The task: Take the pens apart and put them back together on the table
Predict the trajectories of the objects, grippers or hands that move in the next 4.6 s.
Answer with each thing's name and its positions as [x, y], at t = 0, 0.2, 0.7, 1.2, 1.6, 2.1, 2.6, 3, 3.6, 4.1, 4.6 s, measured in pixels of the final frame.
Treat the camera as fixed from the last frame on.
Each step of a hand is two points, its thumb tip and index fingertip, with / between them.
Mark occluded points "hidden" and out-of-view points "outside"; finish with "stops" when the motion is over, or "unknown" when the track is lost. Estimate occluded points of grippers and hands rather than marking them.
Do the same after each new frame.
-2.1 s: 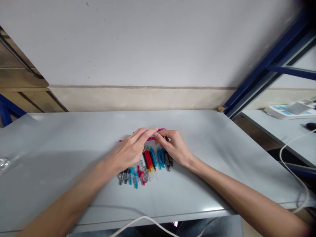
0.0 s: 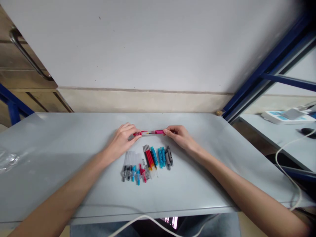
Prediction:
clear pen barrel with gray clip: [124, 170] [124, 170] [124, 170] [124, 170] [124, 170] [124, 174] [124, 156] [124, 147] [133, 135] [136, 138] [136, 137]
black ink refill: hidden hidden hidden hidden hidden hidden hidden hidden hidden [145, 155] [146, 146]
left hand: [142, 135]/[142, 134] [143, 137]/[142, 137] [143, 136]/[143, 137] [142, 134]/[145, 131] [139, 133]/[142, 130] [127, 157]/[129, 156] [127, 151]/[131, 150] [129, 144]/[135, 140] [137, 133]/[142, 127] [140, 135]/[146, 130] [141, 135]/[145, 129]
right hand: [163, 129]/[168, 138] [164, 128]/[174, 139] [164, 128]/[171, 138] [165, 131]/[167, 136] [166, 133]/[165, 133] [153, 159]/[152, 164] [155, 154]/[156, 158] [156, 152]/[152, 151] [157, 153]/[155, 155] [151, 150]/[152, 152] [151, 144]/[153, 149]

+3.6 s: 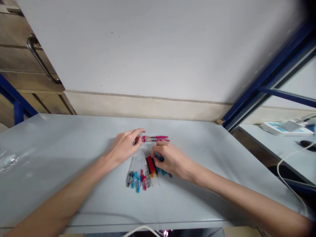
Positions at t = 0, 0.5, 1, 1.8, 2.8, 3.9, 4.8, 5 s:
clear pen barrel with gray clip: [136, 140] [139, 143] [139, 142] [142, 144] [143, 142] [137, 143] [135, 141] [128, 137]
black ink refill: hidden [146, 161] [148, 152] [162, 134] [153, 141] [136, 124] [134, 126] [129, 122]
left hand: [140, 138]/[145, 133] [143, 141]/[148, 136] [143, 140]/[147, 135] [148, 142]/[152, 141] [147, 141]/[151, 142] [137, 127]/[138, 132] [135, 127]/[133, 134] [132, 120]/[130, 133]
right hand: [158, 159]/[156, 161] [153, 157]/[154, 158] [153, 150]/[155, 155] [169, 129]/[168, 132] [159, 137]/[161, 145] [143, 162]/[138, 154] [150, 153]/[145, 152] [147, 166]/[145, 164]

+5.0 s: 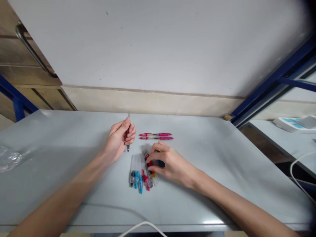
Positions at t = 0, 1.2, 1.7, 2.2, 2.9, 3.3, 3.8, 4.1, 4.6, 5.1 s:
clear pen barrel with gray clip: [128, 137] [138, 142] [140, 142] [142, 147] [141, 146] [142, 147] [143, 147] [142, 146] [142, 143] [146, 145]
black ink refill: [129, 120] [118, 151] [119, 150] [119, 150] [116, 151] hidden hidden hidden hidden hidden
gray pen grip section: [176, 163] [176, 163] [176, 163] [176, 163] [173, 138] [166, 141] [162, 139] [160, 140] [160, 139] [158, 143]
left hand: [132, 119]/[131, 132] [146, 143]/[149, 146] [148, 144]/[150, 147] [153, 147]/[152, 149] [150, 144]/[152, 145] [152, 145]/[153, 147] [151, 145]/[152, 146] [151, 144]/[151, 146] [150, 143]/[150, 145] [148, 147]/[159, 134]
right hand: [149, 166]/[147, 164] [161, 138]/[163, 135] [159, 141]/[161, 137] [163, 145]/[162, 141] [181, 122]/[167, 138] [172, 131]/[167, 138] [171, 132]/[167, 135] [169, 132]/[167, 136] [168, 135]/[166, 137] [165, 143]/[161, 142]

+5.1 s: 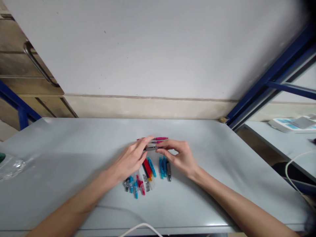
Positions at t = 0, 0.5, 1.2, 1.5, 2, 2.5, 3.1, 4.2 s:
clear pen barrel with gray clip: [143, 149] [143, 145] [145, 142] [146, 143] [146, 144] [145, 143] [147, 145] [145, 149]
gray pen grip section: [154, 147] [156, 145] [158, 142] [158, 142] [158, 144] [159, 143] [161, 145] [163, 146]
left hand: [145, 152]/[155, 139] [145, 149]/[150, 136] [143, 144]/[146, 143] [146, 146]/[147, 144] [145, 144]/[146, 145] [146, 144]/[144, 146] [143, 144]/[143, 143] [128, 161]/[129, 160]
right hand: [160, 148]/[156, 146] [162, 145]/[159, 144] [164, 138]/[165, 146] [163, 138]/[166, 146] [163, 138]/[169, 149] [164, 138]/[171, 148] [167, 144]/[167, 143] [146, 158]/[147, 160]

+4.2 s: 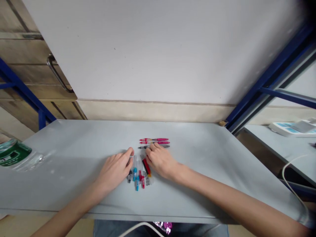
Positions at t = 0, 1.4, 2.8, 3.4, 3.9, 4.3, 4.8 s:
clear pen barrel with gray clip: [130, 172] [140, 146] [133, 144] [135, 145] stops
red ink refill: [146, 163] [153, 142] [142, 138] [143, 140] [144, 142] stops
left hand: [131, 158]/[132, 157] [148, 147]/[151, 146] [141, 140]/[143, 144] [141, 141]/[146, 141] [142, 143]/[147, 144] stops
right hand: [147, 156]/[149, 158] [157, 141]/[157, 143] [149, 156]/[153, 157] [144, 184]/[143, 184] [143, 178]/[143, 182] [143, 178]/[141, 180] [143, 176]/[143, 182]

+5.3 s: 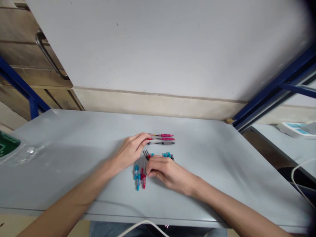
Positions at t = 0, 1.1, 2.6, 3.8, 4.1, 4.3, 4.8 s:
clear pen barrel with gray clip: [141, 143] [142, 147] [146, 144] [151, 141] stops
red ink refill: [149, 140] [148, 142] [125, 144] [127, 144] [126, 144] [127, 145] [136, 141]
gray pen grip section: [172, 157] [172, 157] [173, 167] [165, 140] stops
blue pen grip section: [169, 162] [169, 162] [169, 162] [169, 162] [169, 162] [169, 162] [181, 172]
left hand: [147, 141]/[152, 141] [151, 143]/[153, 145] [157, 144]/[159, 144] [156, 142]/[156, 145] [155, 142]/[155, 144] [157, 146]/[161, 138] [159, 146]/[173, 134]
right hand: [148, 173]/[149, 180] [163, 141]/[163, 141] [175, 180]/[174, 153] [170, 137]/[165, 138] [168, 138]/[165, 144] [166, 143]/[162, 141] [163, 143]/[161, 146]

